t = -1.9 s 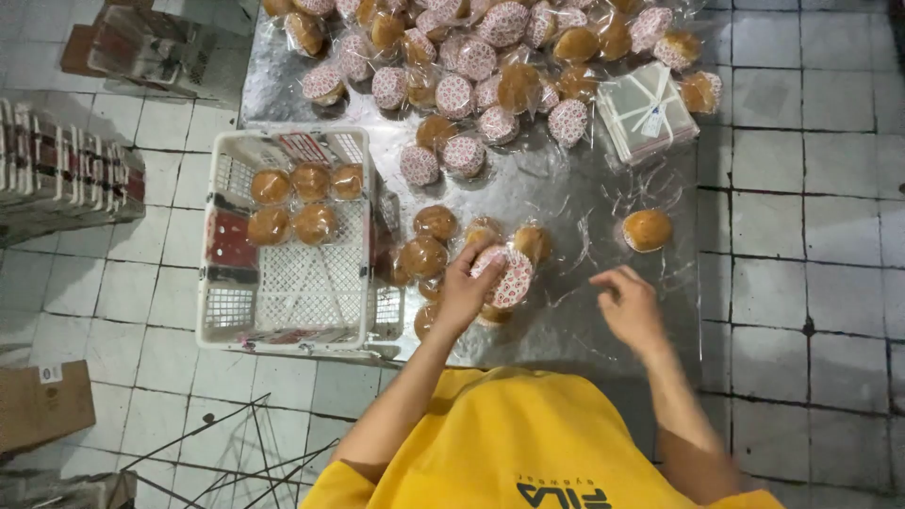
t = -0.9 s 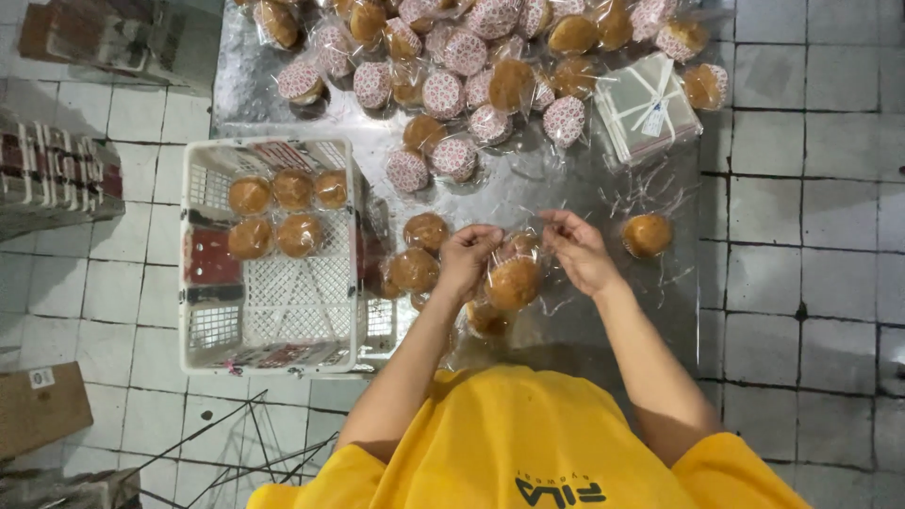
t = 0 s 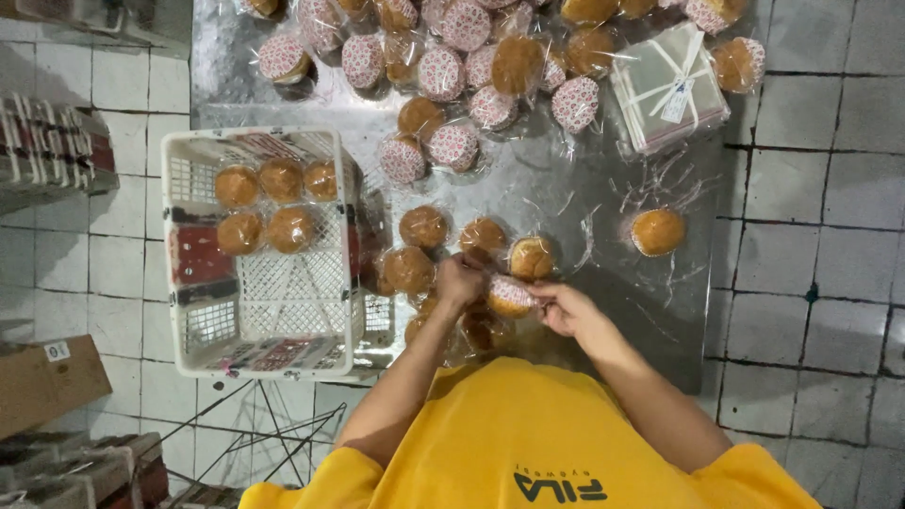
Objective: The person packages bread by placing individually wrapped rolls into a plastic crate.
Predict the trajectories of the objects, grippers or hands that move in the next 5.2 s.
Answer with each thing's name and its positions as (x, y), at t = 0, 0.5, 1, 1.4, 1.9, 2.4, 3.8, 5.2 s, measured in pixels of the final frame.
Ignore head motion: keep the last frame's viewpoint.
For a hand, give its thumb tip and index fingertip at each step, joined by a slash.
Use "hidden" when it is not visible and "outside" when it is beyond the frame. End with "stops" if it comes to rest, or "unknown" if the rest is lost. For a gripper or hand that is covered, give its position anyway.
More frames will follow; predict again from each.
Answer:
wrapped bread roll in patterned paper cup: (511, 296) (518, 282) (494, 272) (470, 276) (450, 267) stops
wrapped bread roll in patterned paper cup: (574, 103) (574, 103) (574, 103) (579, 100) (542, 188) (509, 307) (449, 334) (513, 257)
left hand: (487, 277)/(486, 273) (494, 278)/(489, 273) (453, 262)/(482, 252) (487, 301)/(475, 267) (511, 281)/(508, 207) (499, 312)/(492, 264) (454, 341)/(443, 302) (488, 255)/(481, 255)
right hand: (528, 290)/(538, 286) (541, 280)/(549, 262) (523, 272)/(528, 263) (560, 137)/(584, 107) (538, 184)/(572, 178) (526, 339)/(528, 279) (610, 302)/(604, 290) (541, 263)/(547, 263)

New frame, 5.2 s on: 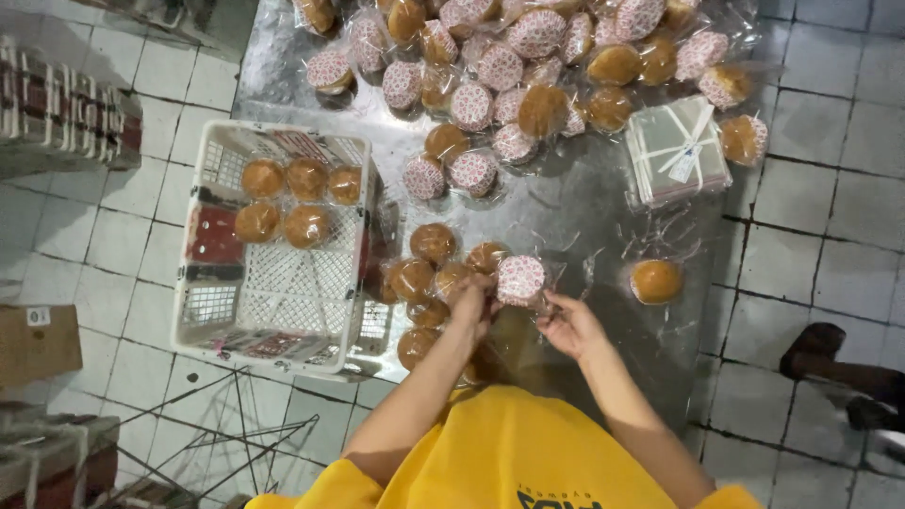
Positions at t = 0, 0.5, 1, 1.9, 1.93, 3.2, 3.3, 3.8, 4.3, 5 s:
wrapped bread roll in patterned paper cup: (520, 280) (428, 265) (416, 262) (402, 202) stops
wrapped bread roll in patterned paper cup: (424, 178) (424, 178) (434, 193) (564, 387) (567, 391) (534, 362) (531, 356) (560, 374) (505, 361) (502, 307)
left hand: (495, 276)/(488, 276) (435, 276)/(411, 242) (438, 293)/(422, 259) (570, 414)/(565, 325) (576, 418)/(570, 329) (531, 352)/(528, 319) (544, 354)/(525, 309) (551, 357)/(548, 314) (475, 303)/(471, 301) (479, 290)/(485, 295)
right hand: (544, 293)/(550, 294) (465, 214)/(462, 196) (430, 206)/(443, 176) (628, 350)/(608, 334) (615, 351)/(605, 340) (678, 367)/(688, 351) (640, 377)/(641, 361) (566, 381)/(569, 323) (556, 297)/(561, 306) (515, 306)/(521, 299)

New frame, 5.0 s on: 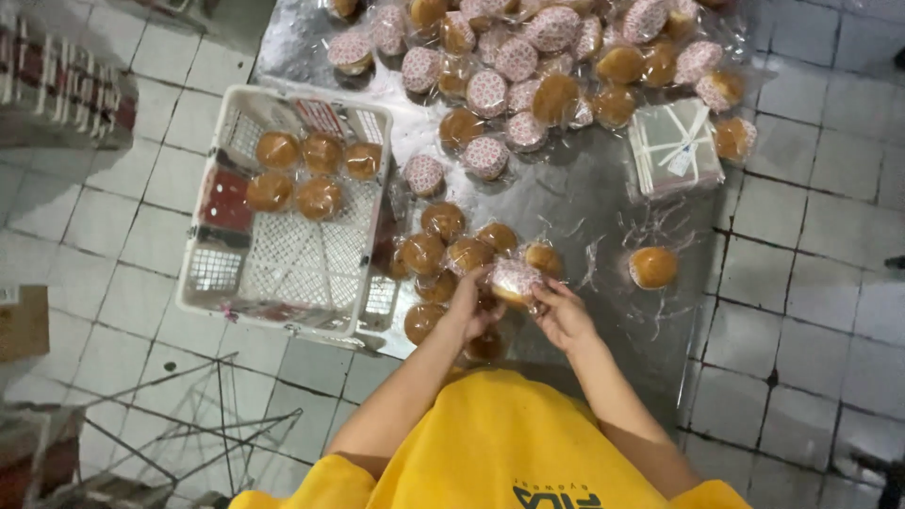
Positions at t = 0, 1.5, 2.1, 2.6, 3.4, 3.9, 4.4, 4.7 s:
wrapped bread roll in patterned paper cup: (485, 157) (424, 258) (334, 271) (336, 261) (497, 333) (505, 342) (451, 302) (467, 283)
left hand: (493, 265)/(497, 273) (408, 259)/(406, 229) (322, 293)/(314, 250) (333, 269)/(341, 228) (503, 331)/(495, 259) (511, 350)/(506, 263) (438, 303)/(440, 276) (481, 322)/(460, 252)
right hand: (528, 282)/(533, 277) (422, 273)/(448, 239) (328, 273)/(340, 240) (334, 255)/(348, 247) (502, 277)/(507, 269) (520, 261)/(521, 259) (578, 320)/(579, 301) (471, 347)/(490, 276)

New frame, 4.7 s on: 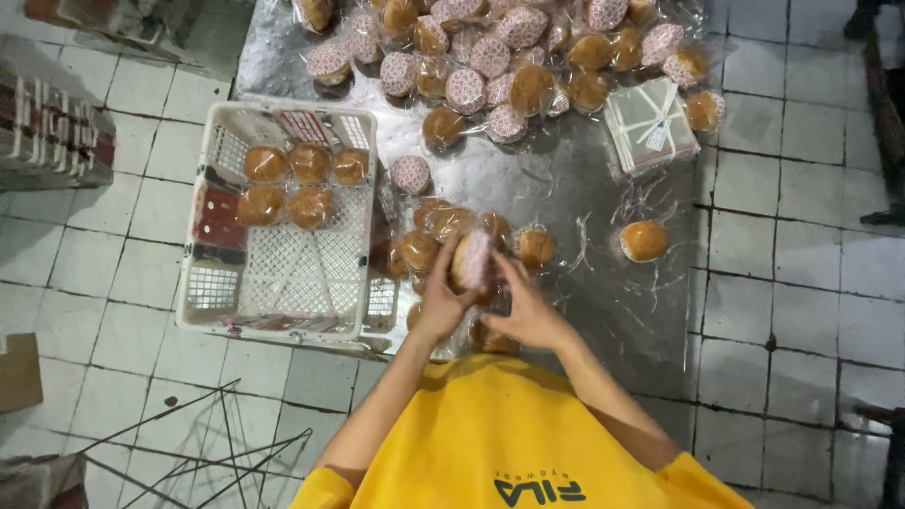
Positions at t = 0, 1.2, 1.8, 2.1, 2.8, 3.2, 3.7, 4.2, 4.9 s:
wrapped bread roll in patterned paper cup: (452, 225) (452, 225) (452, 225) (452, 225) (437, 220) (430, 218) (304, 248) stops
wrapped bread roll in patterned paper cup: (410, 174) (410, 174) (410, 174) (410, 174) (390, 197) (384, 272) (283, 243) (250, 244) (261, 247)
wrapped bread roll in patterned paper cup: (472, 262) (469, 256) (343, 201) stops
wrapped golden bread roll: (417, 252) (417, 252) (417, 252) (417, 252) (417, 252) (417, 252) (417, 252) (417, 252) (370, 226)
left hand: (491, 296)/(463, 231) (438, 262)/(428, 255) (303, 216)/(321, 198) (304, 230)/(314, 201) (349, 234)/(351, 220) (374, 257)/(378, 251) (274, 244)/(260, 251) (273, 271)/(262, 235) (301, 266)/(316, 245)
right hand: (484, 324)/(494, 253) (493, 261)/(499, 256) (327, 218)/(327, 187) (331, 204)/(333, 177) (400, 167)/(417, 166) (434, 240)/(440, 203) (294, 272)/(302, 230) (298, 269)/(298, 237) (343, 233)/(367, 204)

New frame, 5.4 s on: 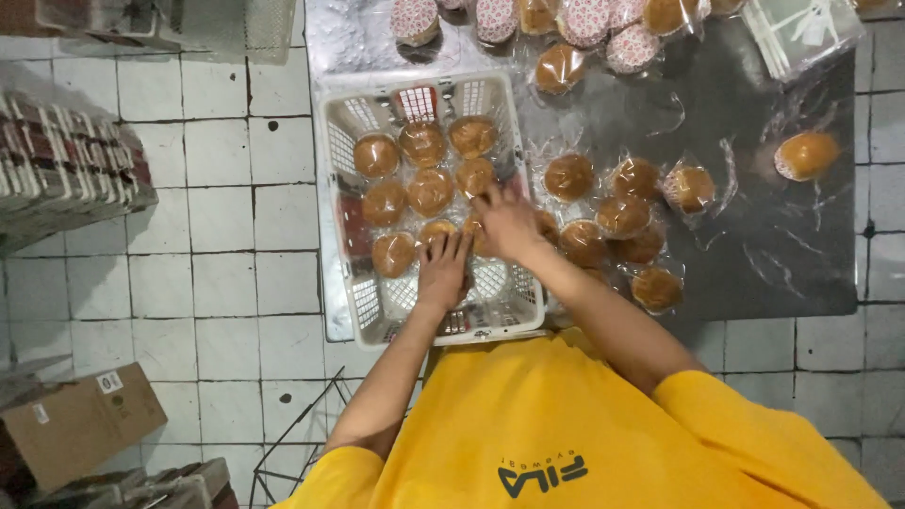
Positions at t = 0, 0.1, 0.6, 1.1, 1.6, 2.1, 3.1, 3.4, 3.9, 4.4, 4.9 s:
wrapped bread roll in patterned paper cup: (622, 215) (622, 215) (622, 215) (627, 195) (429, 288) (443, 288) stops
wrapped golden bread roll: (568, 175) (568, 175) (563, 174) (427, 279) (384, 295) (391, 290) stops
wrapped golden bread roll: (583, 243) (583, 243) (583, 243) (583, 243) (583, 243) (581, 247) (483, 281) stops
wrapped golden bread roll: (544, 228) (544, 228) (544, 228) (544, 228) (544, 228) (544, 228) (561, 219) (444, 196) (380, 144) (366, 129) (363, 130)
wrapped golden bread roll: hidden hidden hidden hidden hidden (578, 156) (578, 156) (578, 156) (577, 156) (415, 125) (415, 130)
left hand: (465, 282)/(470, 237) (469, 276)/(472, 235) (534, 226)/(502, 199) (428, 284)/(409, 253) (405, 309)/(394, 273) (477, 287)/(465, 261) (478, 292)/(469, 279) (429, 225)/(412, 203) (380, 172)/(371, 175) (377, 152)/(368, 119) (566, 228)/(559, 197)
right hand: (484, 230)/(485, 206) (520, 190)/(521, 173) (552, 174)/(569, 145) (604, 214)/(618, 185) (419, 303)/(432, 269) (562, 265)/(569, 220) (543, 227)/(552, 212) (445, 233)/(458, 164) (557, 165)/(573, 133) (393, 141)/(409, 98) (603, 188)/(627, 156)

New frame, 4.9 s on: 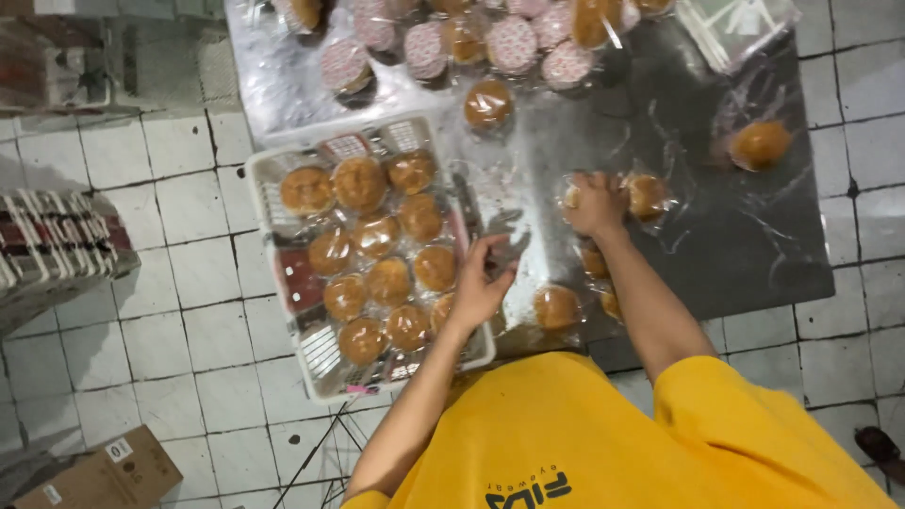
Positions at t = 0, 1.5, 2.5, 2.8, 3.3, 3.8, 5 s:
wrapped golden bread roll: (583, 199) (341, 264) (321, 261) stops
wrapped bread roll in patterned paper cup: (645, 197) (407, 286) (405, 242) (382, 283) (403, 302) (381, 301) (400, 179)
wrapped golden bread roll: hidden hidden hidden hidden hidden (459, 284) (514, 257)
left hand: (515, 266)/(504, 236) (331, 268)/(334, 272) (316, 266)/(308, 288) (359, 290)/(334, 240) (350, 265)/(353, 259) (346, 270)/(369, 273) (458, 286)/(439, 244)
right hand: (557, 209)/(577, 173) (403, 293)/(390, 249) (406, 241)/(399, 207) (397, 293)/(383, 236) (405, 307)/(390, 255) (374, 313)/(386, 255) (503, 276)/(518, 239)

